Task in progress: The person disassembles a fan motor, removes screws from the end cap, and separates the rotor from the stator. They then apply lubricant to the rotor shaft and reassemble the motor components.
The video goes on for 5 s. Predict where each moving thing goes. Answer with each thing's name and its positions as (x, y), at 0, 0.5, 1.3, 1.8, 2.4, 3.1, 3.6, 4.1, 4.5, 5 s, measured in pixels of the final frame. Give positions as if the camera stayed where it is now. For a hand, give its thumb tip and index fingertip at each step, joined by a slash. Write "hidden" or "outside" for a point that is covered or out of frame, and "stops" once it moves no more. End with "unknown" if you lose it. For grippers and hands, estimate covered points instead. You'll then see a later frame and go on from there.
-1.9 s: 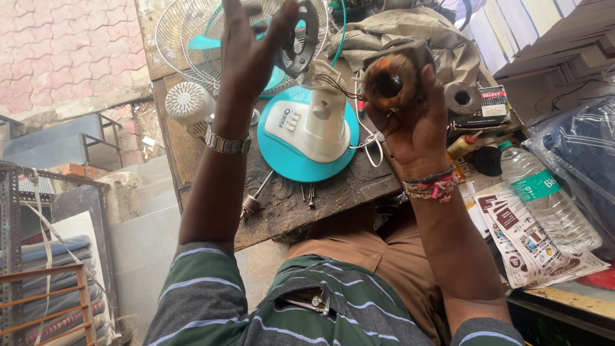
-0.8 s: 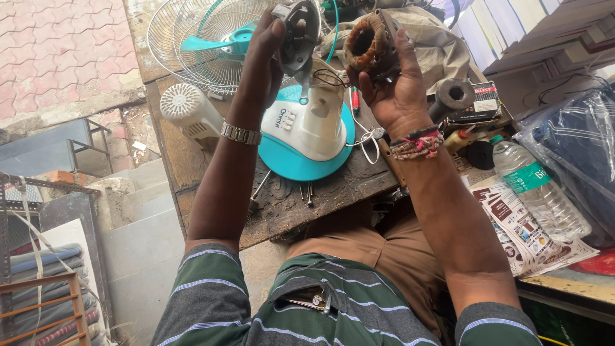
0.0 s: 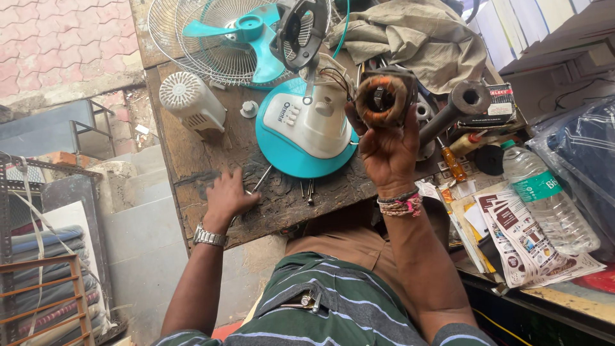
copper-wound motor stator: (384, 98) (389, 75) (375, 51) (360, 48) (364, 50) (368, 57) (366, 60) (372, 100) (367, 100) (366, 103)
dark round front motor end cap: (302, 34) (302, 34) (306, 25) (306, 28) (294, 28) (285, 40) stops
rear motor end cap with gearbox: hidden hidden (415, 47) (407, 24) (405, 39) (407, 56) (403, 72) (359, 114) (352, 115) (354, 120)
left hand: (257, 191)/(239, 165) (308, 92)/(260, 13) (340, 46)/(317, 22) (335, 52)/(315, 15) (325, 50)/(312, 27) (266, 175)/(250, 141) (255, 203)/(241, 186) (255, 202)/(241, 185) (257, 201)/(243, 180) (261, 199)/(245, 180)
right hand: (420, 108)/(379, 88) (429, 73)/(382, 67) (407, 41)/(384, 45) (390, 62)/(422, 29) (410, 64)/(417, 49) (438, 64)/(416, 48) (443, 101)/(425, 80) (365, 127)/(383, 93) (377, 118)/(383, 100) (380, 96)/(366, 93)

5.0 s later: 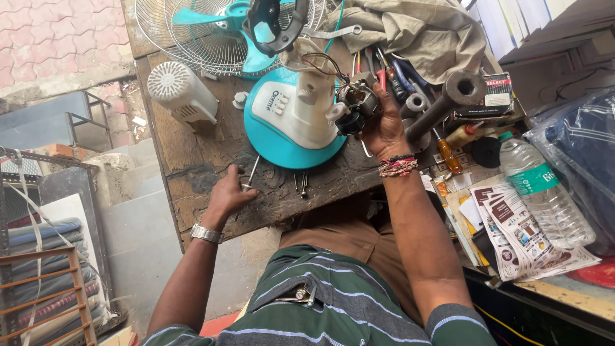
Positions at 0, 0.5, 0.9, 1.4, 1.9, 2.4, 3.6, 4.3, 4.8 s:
copper-wound motor stator: (363, 94) (399, 75) (373, 94) (373, 100) (363, 112) (364, 120) (338, 115) (349, 92) (353, 84)
metal rotor with shaft: (246, 191) (257, 207) (238, 203) (311, 157) (317, 147) (368, 73) (322, 170) (348, 145) (373, 138)
rear motor end cap with gearbox: (351, 111) (371, 104) (353, 124) (351, 129) (344, 141) hidden hidden hidden hidden
left hand: (256, 193)/(240, 174) (257, 199)/(262, 185) (242, 201)/(243, 179) (308, 162)/(314, 134) (309, 143)/(309, 121) (382, 71)/(357, 34) (330, 164)/(348, 125) (362, 123)/(365, 105) (367, 103)/(390, 107)
right hand: (378, 87)/(363, 84) (387, 87)/(436, 47) (355, 112)/(400, 70) (350, 119)/(396, 78) (341, 130)/(385, 90) (335, 141)/(396, 83) (324, 149)/(385, 73) (333, 182)/(376, 147) (367, 148)/(391, 127)

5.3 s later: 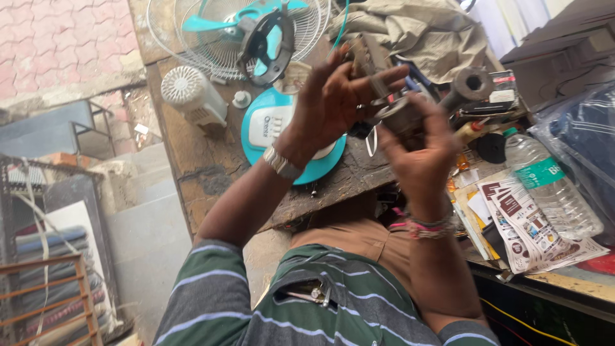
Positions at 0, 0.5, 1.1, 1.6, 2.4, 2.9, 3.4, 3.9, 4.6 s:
copper-wound motor stator: (361, 60) (365, 40) (368, 47) hidden hidden hidden (370, 44) (347, 42) (357, 50)
metal rotor with shaft: (400, 115) (357, 97) (344, 84) (328, 66) (314, 59) (311, 58) (297, 52) (228, 36) (228, 36)
small yellow oil bottle with red cap: (468, 132) (468, 132) (468, 132) (468, 132) (468, 132) (468, 132) (468, 132) (468, 132) (484, 133)
left hand: (335, 60)/(384, 54) (352, 65)/(385, 43) (359, 83)/(369, 73) (361, 85)/(369, 73) (356, 77)/(369, 64) (359, 75)/(372, 61) (367, 75)/(386, 53) (352, 85)/(361, 50) (367, 87)/(364, 84)
right hand: (378, 124)/(408, 91) (342, 116)/(356, 67) (333, 108)/(347, 63) (332, 88)/(331, 55) (310, 79)/(314, 44) (309, 72)/(316, 42) (293, 68)/(299, 36) (481, 111)/(515, 99) (466, 130)/(493, 123)

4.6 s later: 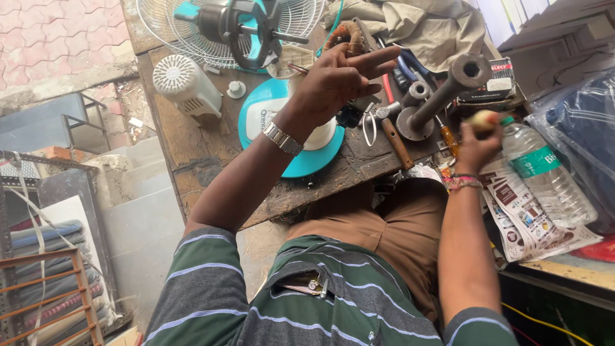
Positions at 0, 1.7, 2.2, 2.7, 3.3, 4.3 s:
copper-wound motor stator: (350, 40) (348, 49) (350, 46) (352, 52) (352, 51) (364, 76)
small yellow oil bottle with red cap: (483, 123) hidden hidden hidden (499, 123) (474, 132)
rear motor end cap with gearbox: (350, 115) (346, 124) (348, 122) (346, 127) (347, 123) (342, 135)
left hand: (361, 79)/(358, 76) (361, 85)/(368, 62) (362, 84)/(371, 63) (360, 90)/(368, 72) (355, 92)/(359, 71) (351, 104)/(368, 89)

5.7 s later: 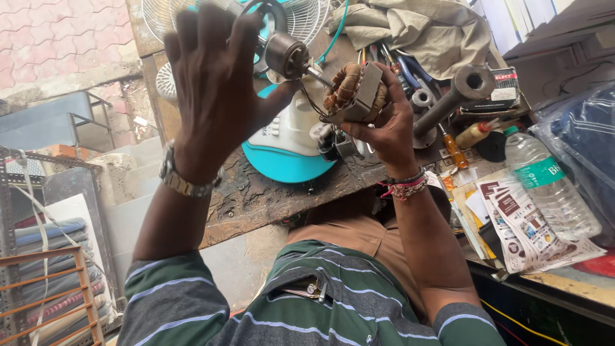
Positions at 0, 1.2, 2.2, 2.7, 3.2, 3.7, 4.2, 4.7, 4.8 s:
copper-wound motor stator: (357, 93) (385, 58) (340, 48) (326, 48) (321, 45) (321, 46) (320, 50) (319, 51) (327, 53)
dark round front motor end cap: (266, 24) (267, 35) stops
rear motor end cap with gearbox: (338, 144) (366, 129) (354, 125) (345, 122) (345, 125) (345, 123) (338, 129) stops
left hand: (288, 82)/(258, 29) (292, 68)/(276, 25) (256, 15)/outside (258, 13)/outside (256, 15)/outside (256, 17)/outside (257, 14)/outside stops
right hand: (345, 127)/(373, 64) (368, 102)/(409, 25) (331, 99)/(354, 15) (323, 95)/(337, 13) (321, 95)/(332, 12) (320, 91)/(328, 10) (313, 94)/(332, 12) (312, 98)/(335, 8) (319, 102)/(341, 7)

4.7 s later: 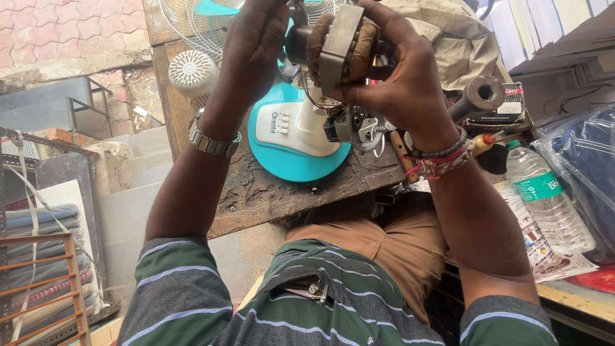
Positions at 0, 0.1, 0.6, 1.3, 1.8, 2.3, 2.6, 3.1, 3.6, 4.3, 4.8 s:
copper-wound motor stator: (341, 49) (348, 52) (392, 77) (318, 122) (287, 110) (267, 112) (271, 111) (275, 113) (272, 111) (292, 115) (333, 103)
metal rotor with shaft: (299, 45) (303, 46) (303, 39) (307, 34) (307, 34) (299, 43) (303, 46) (413, 65) (367, 161) (353, 166) hidden
dark round front motor end cap: (291, 31) (294, 31) (290, 30) (281, 36) (281, 36) (281, 36) (278, 40) (285, 44) stops
rear motor end cap with gearbox: (353, 129) (356, 130) (360, 136) (321, 151) (292, 162) (271, 161) (269, 154) (271, 156) (274, 153) (282, 171) (332, 163)
left hand: (283, 10)/outside (284, 12)/outside (279, 8)/outside (337, 150)/(319, 94) (302, 141)/(293, 86) (274, 147)/(279, 86) (281, 146)/(279, 85) (283, 140)/(284, 88) (280, 141)/(279, 90) (307, 145)/(294, 96) (290, 55)/(267, 2)
right hand: (330, 95)/(361, 8) (336, 100)/(367, 8) (373, 110)/(435, 45) (305, 143)/(354, 102) (359, 19)/outside (320, 63)/(323, 20) (303, 76)/(296, 14) (400, 78)/(411, 41) (354, 163)/(373, 150) (272, 146)/(320, 98) (324, 134)/(369, 72)

